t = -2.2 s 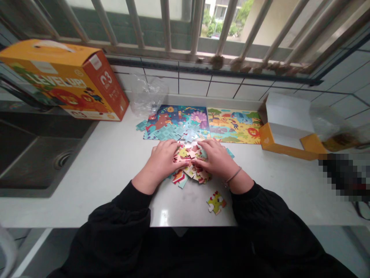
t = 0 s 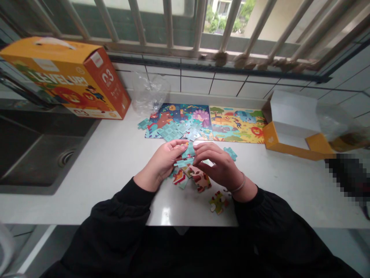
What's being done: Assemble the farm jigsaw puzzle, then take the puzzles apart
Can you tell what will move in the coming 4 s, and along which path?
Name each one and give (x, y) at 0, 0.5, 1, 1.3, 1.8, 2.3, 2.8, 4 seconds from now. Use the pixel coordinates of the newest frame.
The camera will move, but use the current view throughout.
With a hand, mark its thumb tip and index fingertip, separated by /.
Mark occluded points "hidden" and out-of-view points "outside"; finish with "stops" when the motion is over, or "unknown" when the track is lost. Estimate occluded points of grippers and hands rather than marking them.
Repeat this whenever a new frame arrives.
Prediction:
left hand: (191, 146)/(188, 143) (194, 148)/(188, 146) (191, 144)/(187, 148) (193, 145)/(192, 149) (191, 148)/(188, 144) (190, 148)/(184, 141) (201, 164)/(199, 151) (180, 144)/(177, 137)
right hand: (196, 165)/(196, 166) (199, 148)/(201, 146) (203, 145)/(205, 144) (199, 152)/(195, 152) (198, 155)/(194, 148) (195, 158)/(197, 150) (201, 148)/(203, 147) (200, 138)/(201, 132)

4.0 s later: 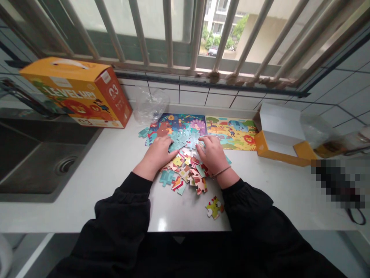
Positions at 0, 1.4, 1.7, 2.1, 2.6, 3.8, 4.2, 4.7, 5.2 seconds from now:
pile of loose farm puzzle pieces: (186, 166) (188, 171) (188, 172) (188, 172) (190, 176) (191, 180) (192, 181) (195, 182) (196, 183)
left hand: (179, 151)/(175, 145) (180, 151)/(174, 147) (184, 155)/(185, 142) (185, 148)/(182, 148) (188, 166)/(184, 150) (190, 163)/(189, 156) (184, 177)/(178, 160) (190, 172)/(181, 164) (193, 184)/(193, 155)
right hand: (197, 145)/(198, 140) (200, 149)/(203, 137) (196, 152)/(197, 143) (194, 153)/(196, 144) (190, 162)/(189, 150) (196, 153)/(194, 151) (208, 147)/(209, 146) (211, 166)/(217, 158) (204, 158)/(204, 158)

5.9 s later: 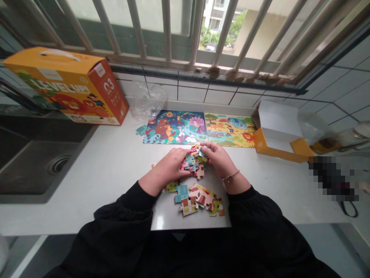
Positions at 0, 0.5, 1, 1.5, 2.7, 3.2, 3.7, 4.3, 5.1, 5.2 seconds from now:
pile of loose farm puzzle pieces: (194, 181) (194, 182) (192, 195) (192, 195) (192, 195) (192, 195) (186, 191) (187, 189) (197, 185) (197, 185)
handful of teal and pink puzzle pieces: hidden hidden (188, 160) (189, 161) (264, 137) (268, 138) (275, 145) stops
left hand: (190, 173)/(193, 154) (192, 177)/(193, 154) (184, 166)/(177, 153) (187, 171)/(181, 159) (186, 163)/(185, 148) (185, 164)/(187, 158) (174, 152)/(173, 149) (169, 181)/(166, 166) (190, 188)/(190, 178) (189, 186)/(189, 177)
right hand: (199, 148)/(199, 146) (193, 159)/(196, 152) (192, 162)/(197, 151) (188, 170)/(195, 160) (260, 134)/(266, 133) (271, 131)/(271, 131) (183, 172)/(185, 150) (197, 166)/(198, 153) (200, 182)/(207, 171) (201, 179)/(208, 169)

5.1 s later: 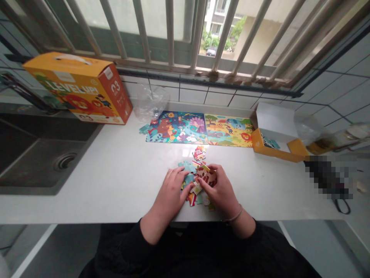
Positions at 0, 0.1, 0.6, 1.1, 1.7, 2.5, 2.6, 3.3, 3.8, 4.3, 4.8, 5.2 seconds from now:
pile of loose farm puzzle pieces: (197, 181) (196, 181) (193, 179) (193, 172) (199, 178) (198, 175) (198, 172) (197, 175) (200, 183) (199, 180) (189, 180) (193, 180)
left hand: (190, 184)/(190, 175) (189, 182)/(189, 174) (197, 197)/(189, 165) (190, 179)/(183, 163) (194, 182)/(196, 172) (204, 191)/(196, 165) (202, 190)/(199, 167) (204, 192)/(198, 172) (204, 193)/(197, 166) (200, 214)/(194, 173) (192, 201)/(187, 164) (194, 199)/(191, 166)
right hand: (199, 178)/(206, 168) (200, 175)/(207, 166) (202, 175)/(194, 171) (195, 180)/(198, 161) (197, 199)/(201, 164) (201, 159)/(192, 157) (202, 157)/(196, 154) (197, 159)/(191, 153) (194, 158)/(190, 161) (213, 169)/(211, 162) (193, 177)/(190, 171) (206, 158)/(197, 160)

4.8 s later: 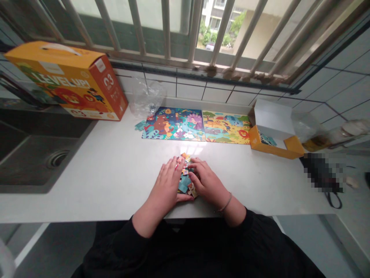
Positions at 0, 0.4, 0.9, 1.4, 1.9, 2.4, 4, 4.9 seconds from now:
pile of loose farm puzzle pieces: (186, 178) (189, 178) (191, 177) (191, 176) (188, 172) (190, 173) (193, 181) (187, 185)
handful of multicolored puzzle pieces: hidden hidden hidden hidden (187, 168) (188, 168) hidden (272, 140)
left hand: (189, 198)/(184, 161) (191, 195)/(188, 164) (195, 192)/(187, 161) (192, 192)/(187, 162) (193, 190)/(186, 161) (193, 191)/(186, 161) (192, 185)/(188, 170) (179, 174)/(184, 165)
right hand: (189, 174)/(186, 168) (203, 155)/(194, 157) (201, 181)/(205, 170) (194, 185)/(194, 177) (183, 176)/(183, 155) (183, 173)/(185, 149) unknown

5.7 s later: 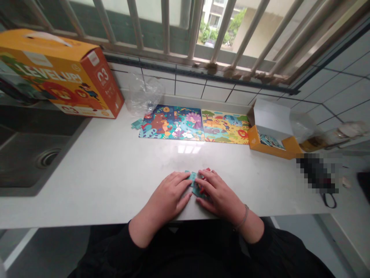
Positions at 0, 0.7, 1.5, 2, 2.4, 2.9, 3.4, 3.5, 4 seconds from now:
pile of loose farm puzzle pieces: (196, 185) (193, 187) (191, 189) (190, 187) (190, 186) (196, 191) (192, 191) (189, 194) hidden
left hand: (188, 193)/(194, 184) (191, 197)/(195, 184) (190, 196)/(191, 194) (190, 197)/(190, 181) (188, 194)/(191, 177) (193, 201)/(196, 193) (185, 192)/(189, 187) (178, 184)/(182, 183) (171, 164)/(170, 161)
right hand: (199, 199)/(194, 182) (198, 192)/(192, 183) (213, 188)/(210, 182) (212, 184)/(208, 179) (197, 196)/(190, 195) (223, 221)/(214, 208) (197, 199)/(189, 187) (190, 209)/(185, 190) (215, 216)/(204, 213)

